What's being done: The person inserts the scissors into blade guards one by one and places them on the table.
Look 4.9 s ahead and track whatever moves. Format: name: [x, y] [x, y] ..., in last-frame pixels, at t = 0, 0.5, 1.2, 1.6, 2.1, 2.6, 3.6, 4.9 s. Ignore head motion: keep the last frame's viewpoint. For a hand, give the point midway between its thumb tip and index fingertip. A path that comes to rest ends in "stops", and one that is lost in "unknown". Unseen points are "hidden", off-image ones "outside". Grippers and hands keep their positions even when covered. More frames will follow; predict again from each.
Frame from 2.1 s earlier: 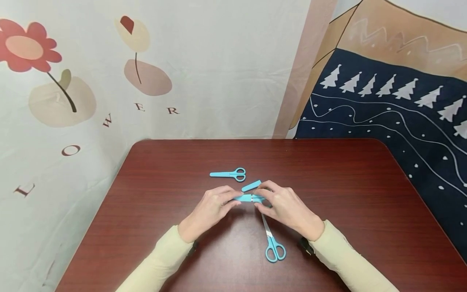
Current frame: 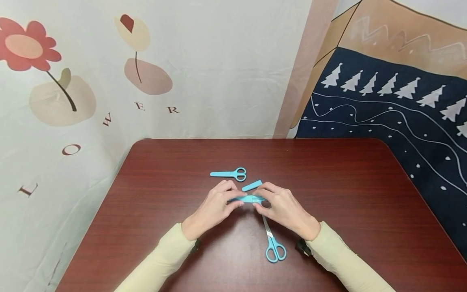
blue-handled scissors: [256, 199] [250, 195] [235, 184] [230, 187] stops
blue blade guard: [244, 199] [237, 194] [222, 184] [218, 186] [219, 189] [219, 189] [213, 189] [213, 189]
blue-handled scissors: [271, 241] [271, 241] [271, 241] [271, 241] [271, 241] [271, 241] [271, 240] [278, 228]
left hand: [239, 201] [230, 196] [216, 185] [211, 187] [211, 191] [212, 190] [214, 191] [218, 194]
right hand: [247, 202] [246, 196] [262, 196] unknown

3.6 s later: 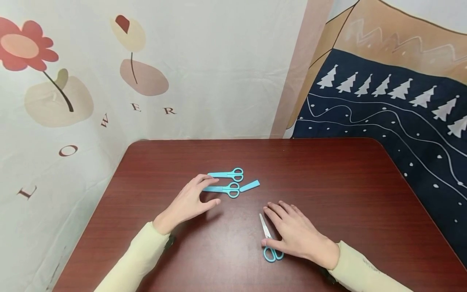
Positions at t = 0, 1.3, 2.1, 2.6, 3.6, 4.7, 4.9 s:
blue-handled scissors: [269, 239] [275, 227] [292, 210] [300, 205] [303, 201] [301, 200] [298, 199]
blue blade guard: [250, 186] [250, 186] [250, 186] [250, 186] [254, 195] stops
left hand: [212, 192] [216, 194] [244, 184] [250, 184] [252, 197] [249, 198] [248, 197]
right hand: [257, 225] [272, 229] [285, 211] [295, 208] [298, 204] [295, 202] [293, 202]

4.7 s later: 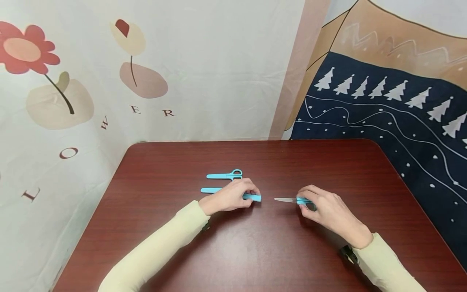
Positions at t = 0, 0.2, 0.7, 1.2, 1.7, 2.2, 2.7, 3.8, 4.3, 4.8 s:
blue-handled scissors: [299, 200] [297, 200] [291, 198] [287, 198] [280, 197] [275, 197] [270, 199] [262, 201] [260, 202] [258, 203]
blue blade guard: [252, 197] [250, 196] [245, 195] [242, 192] [237, 193] [234, 195] [234, 199] [235, 200] [233, 203] [235, 204]
left hand: [248, 199] [247, 198] [243, 196] [239, 194] [235, 195] [231, 197] [231, 200] [232, 202] [233, 205] [235, 206]
right hand: [294, 202] [292, 202] [286, 201] [282, 201] [275, 201] [269, 199] [265, 201] [255, 203] [253, 204] [251, 206]

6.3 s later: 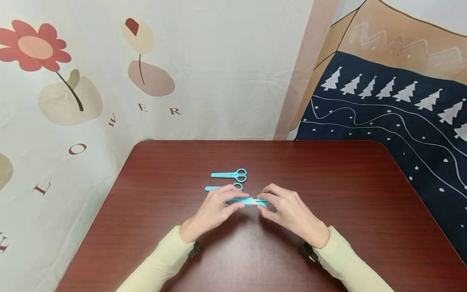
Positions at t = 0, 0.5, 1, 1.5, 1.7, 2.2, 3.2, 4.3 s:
blue-handled scissors: [260, 202] [259, 203] [258, 202] [258, 202] [258, 202] [256, 205] [235, 205] [231, 208]
blue blade guard: [242, 201] [242, 202] [243, 201] [244, 201] [245, 202] [244, 205] [222, 205] [219, 206]
left hand: [240, 202] [241, 203] [242, 203] [243, 202] [242, 205] [240, 208] [217, 207] [214, 209]
right hand: [253, 205] [251, 206] [252, 205] [251, 205] [250, 205] [248, 208] [272, 190] [277, 190]

